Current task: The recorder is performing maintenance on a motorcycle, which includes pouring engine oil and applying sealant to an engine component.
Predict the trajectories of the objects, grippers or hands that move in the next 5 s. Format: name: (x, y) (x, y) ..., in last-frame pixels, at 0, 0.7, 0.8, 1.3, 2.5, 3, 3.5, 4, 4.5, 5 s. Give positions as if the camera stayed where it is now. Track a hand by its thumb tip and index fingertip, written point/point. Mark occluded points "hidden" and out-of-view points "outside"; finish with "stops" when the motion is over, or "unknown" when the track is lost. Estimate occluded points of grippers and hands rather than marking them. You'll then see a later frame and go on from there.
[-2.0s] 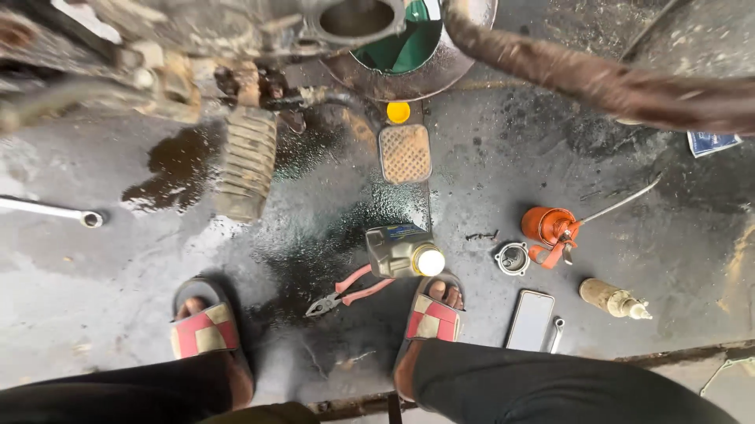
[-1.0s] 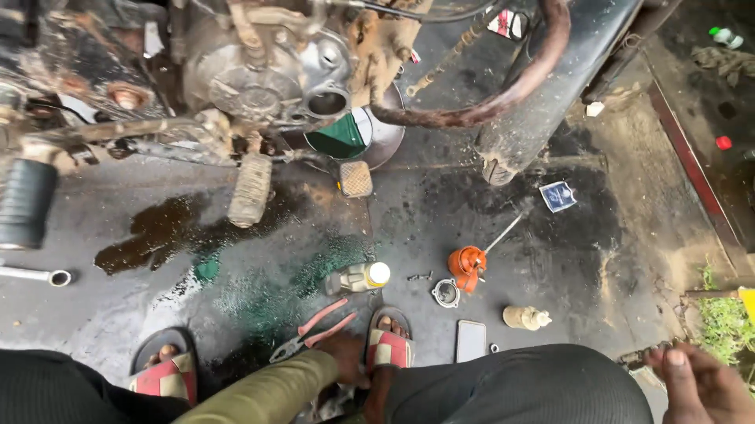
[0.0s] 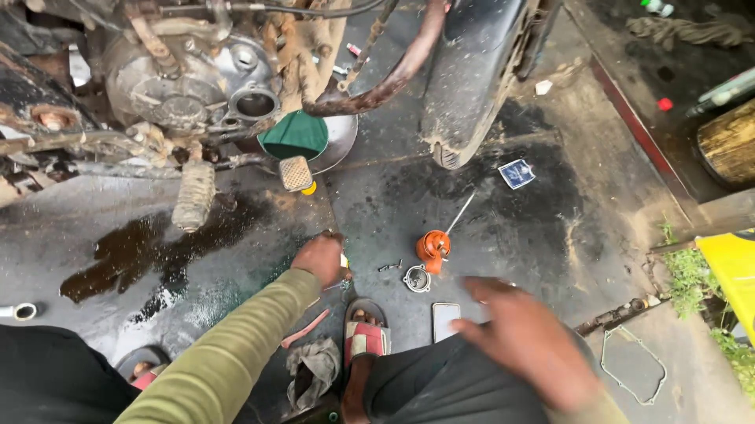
grey engine oil bottle with blue label: (337, 266) (321, 366) (299, 421) (266, 378) (272, 337) (269, 342) (273, 345) (257, 331) (270, 345) (273, 379)
white round bottle seal disc: hidden (331, 265) (332, 275) (270, 310) (288, 288) (285, 292) (282, 304) (299, 311) (279, 319) (292, 357)
left hand: (348, 273)/(339, 246) (310, 330)/(317, 296) (270, 369)/(278, 329) (206, 408)/(222, 357) (221, 342)/(246, 310) (249, 308)/(250, 286) (257, 299)/(268, 285) (187, 233)/(173, 202) (240, 328)/(247, 304) (202, 390)/(255, 348)
right hand: (453, 320)/(457, 276) (299, 333)/(339, 261) (290, 360)/(338, 272) (255, 382)/(294, 291) (269, 361)/(303, 291) (269, 361)/(304, 290) (267, 361)/(304, 295) (269, 356)/(308, 290) (270, 354)/(307, 288) (283, 382)/(282, 326)

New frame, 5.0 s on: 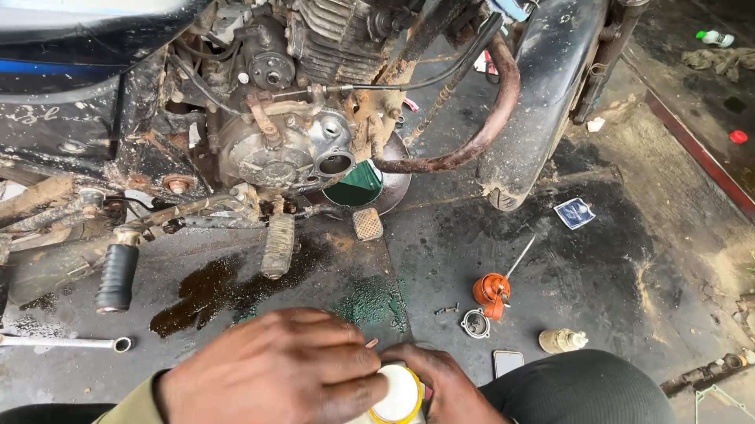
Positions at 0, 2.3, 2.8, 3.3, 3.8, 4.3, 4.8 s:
grey engine oil bottle with blue label: (389, 410) outside outside outside outside (357, 414) outside
white round bottle seal disc: (396, 391) (257, 413) (257, 413) (257, 413) (257, 413) (257, 413) hidden
left hand: (342, 416)/(380, 379) outside unknown
right hand: (386, 416)/(378, 361) outside outside outside outside/(361, 412) outside/(393, 384) outside/(383, 394)

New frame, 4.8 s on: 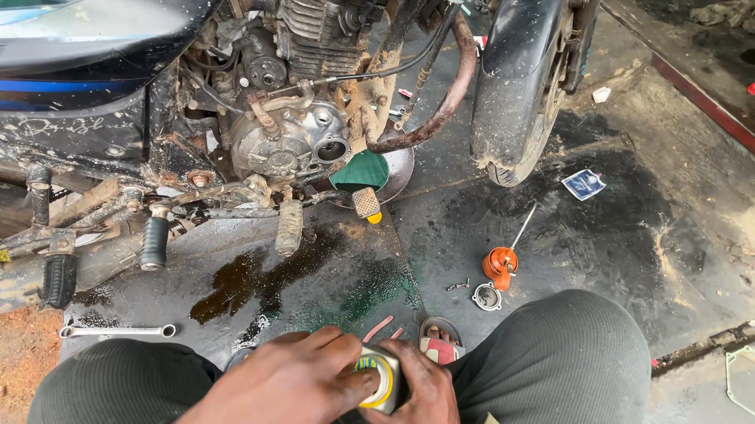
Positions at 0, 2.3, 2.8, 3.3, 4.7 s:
grey engine oil bottle with blue label: (377, 383) hidden (381, 281) (385, 235) (355, 179)

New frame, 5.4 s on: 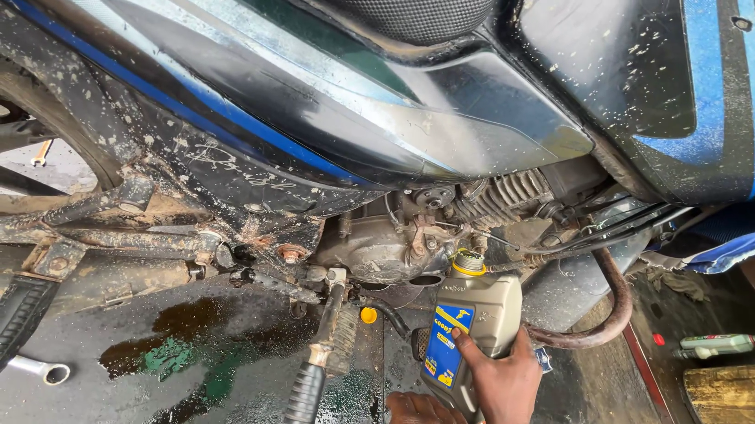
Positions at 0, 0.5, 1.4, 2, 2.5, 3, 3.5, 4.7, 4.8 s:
grey engine oil bottle with blue label: (470, 334) (473, 338) (478, 342) stops
right hand: (458, 333)/(492, 325) (463, 341)/(496, 332) (468, 343)/(499, 337) (468, 343)/(501, 335) (468, 342)/(502, 334) (467, 346)/(502, 336) (469, 346)/(501, 336) (471, 343)/(507, 332) (472, 342)/(507, 333)

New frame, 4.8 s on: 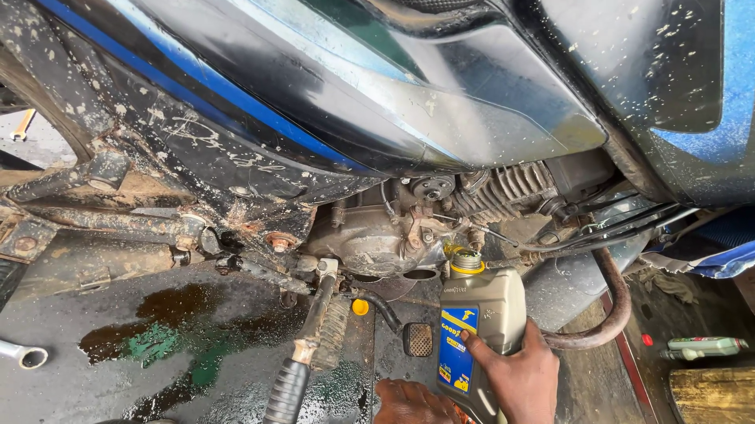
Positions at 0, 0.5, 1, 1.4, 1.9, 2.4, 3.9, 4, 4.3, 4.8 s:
grey engine oil bottle with blue label: (479, 336) (480, 337) (484, 337) (487, 337) (489, 336) (492, 336) (501, 333) stops
left hand: outside/(427, 397) outside/(430, 397) outside/(431, 398) outside/(431, 399) outside/(432, 404) outside/(430, 401) outside/(442, 403) stops
right hand: (469, 337)/(504, 329) (467, 339)/(506, 331) (472, 338)/(511, 333) (475, 338)/(513, 329) (477, 340)/(519, 327) (479, 339)/(521, 329) (487, 339)/(535, 327) (485, 337)/(535, 325) (487, 338)/(534, 329) (494, 344)/(538, 331)

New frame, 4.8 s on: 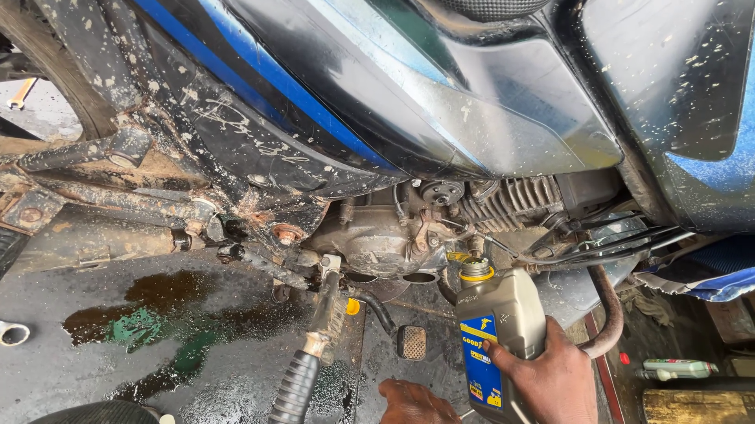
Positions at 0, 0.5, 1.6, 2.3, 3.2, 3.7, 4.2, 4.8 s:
grey engine oil bottle with blue label: (500, 339) (501, 341) (504, 341) (507, 339) (510, 340) (515, 339) stops
left hand: outside/(434, 407) outside/(433, 405) outside/(436, 406) outside/(437, 412) outside/(444, 412) outside/(446, 412) stops
right hand: (490, 348)/(532, 338) (491, 348)/(532, 337) (498, 352)/(536, 332) (501, 353)/(545, 332) (504, 355)/(547, 337) (507, 354)/(553, 337) (512, 353)/(557, 333) (514, 352)/(558, 325)

